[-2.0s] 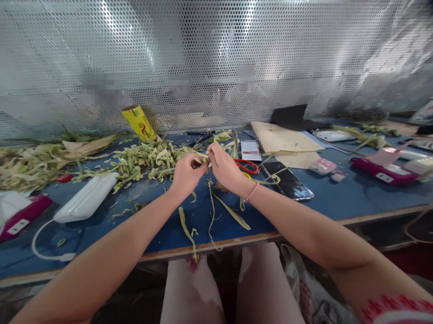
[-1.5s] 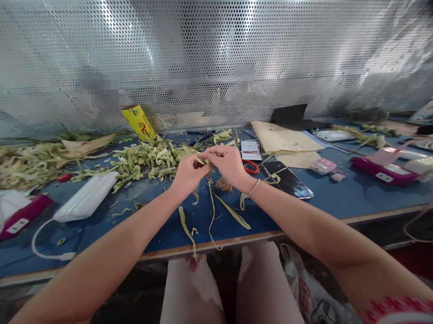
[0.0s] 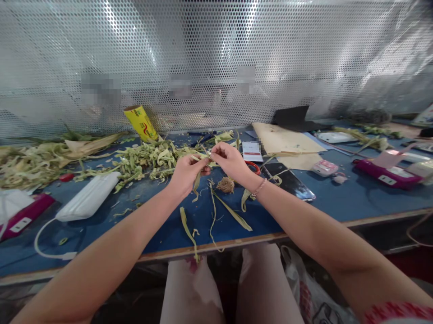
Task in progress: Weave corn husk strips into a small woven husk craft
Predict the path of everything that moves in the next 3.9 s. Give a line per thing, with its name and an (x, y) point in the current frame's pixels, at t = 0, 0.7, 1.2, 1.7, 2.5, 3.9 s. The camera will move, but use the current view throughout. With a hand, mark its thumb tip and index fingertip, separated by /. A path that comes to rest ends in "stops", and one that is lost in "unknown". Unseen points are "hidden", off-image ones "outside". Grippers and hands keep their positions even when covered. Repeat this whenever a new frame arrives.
partly woven corn husk strips: (207, 159) (207, 160) (206, 161) (203, 161) (199, 161) (195, 161)
left hand: (213, 160)/(208, 162) (212, 156)/(206, 162) (211, 157)/(206, 161) (209, 158)/(200, 157) (193, 152)/(194, 156) (191, 147)/(191, 154)
right hand: (211, 155)/(214, 156) (207, 157)/(211, 156) (207, 162)/(213, 160) (205, 160)/(210, 160) (202, 163)/(203, 162) (201, 167)/(206, 173)

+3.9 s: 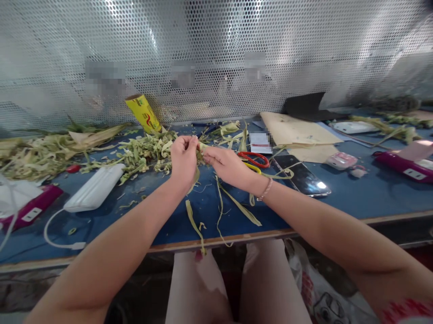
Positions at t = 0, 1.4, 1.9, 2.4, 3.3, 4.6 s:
partly woven corn husk strips: (200, 152) (206, 151) (210, 154) stops
left hand: (196, 137)/(195, 145) (203, 148)/(201, 151) (211, 150)/(211, 152) (212, 155)/(210, 158) (216, 155)/(214, 159) (211, 154)/(210, 158)
right hand: (207, 158)/(212, 165) (207, 156)/(208, 158) (213, 152)/(216, 159) (218, 151)/(213, 151) (218, 150)/(207, 149) (217, 154)/(215, 158)

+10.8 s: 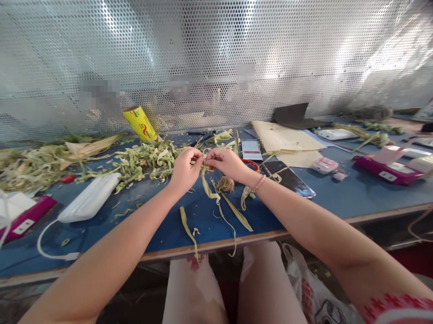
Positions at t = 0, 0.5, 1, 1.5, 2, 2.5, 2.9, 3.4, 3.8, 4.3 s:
right hand: (205, 163)/(209, 164) (208, 160)/(207, 163) (208, 160)/(208, 161) (211, 157)/(210, 158) (208, 157)/(210, 161) (211, 154)/(211, 156) (207, 159)/(208, 160) (207, 160)/(210, 161) (207, 161)/(210, 162) (212, 167)/(212, 165)

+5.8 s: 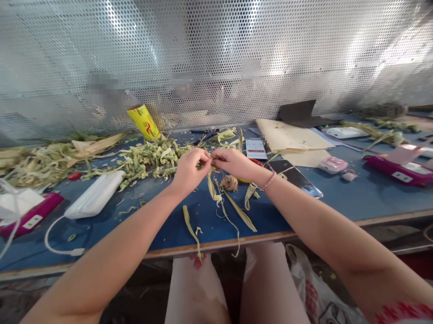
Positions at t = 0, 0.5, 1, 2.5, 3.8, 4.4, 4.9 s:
partly woven corn husk strips: (210, 164) (208, 163) (208, 161) (203, 160) (202, 164) (200, 157) (200, 157)
left hand: (208, 160)/(206, 166) (209, 157)/(203, 159) (212, 153)/(205, 157) (199, 151)/(199, 155) (199, 154)/(200, 159) (191, 145)/(189, 150) (194, 147)/(194, 151)
right hand: (214, 163)/(213, 167) (207, 162)/(212, 163) (215, 156)/(216, 161) (210, 167)/(215, 173) (211, 174)/(217, 176) (251, 143)/(250, 141) unknown

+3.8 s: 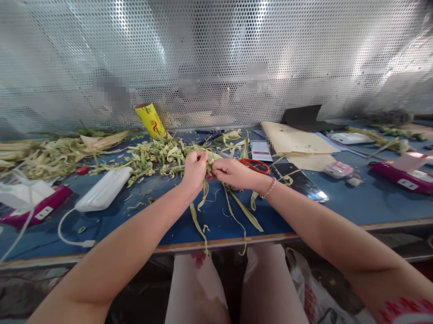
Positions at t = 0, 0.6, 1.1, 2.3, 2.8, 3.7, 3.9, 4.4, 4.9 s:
partly woven corn husk strips: (210, 162) (207, 156) (208, 156) (214, 159) (215, 156) stops
left hand: (207, 153)/(207, 158) (199, 144)/(197, 148) (202, 146)/(202, 149) (217, 151)/(213, 159) (215, 153)/(213, 153) (220, 157)/(215, 153) stops
right hand: (219, 173)/(224, 175) (257, 145)/(255, 142) unknown

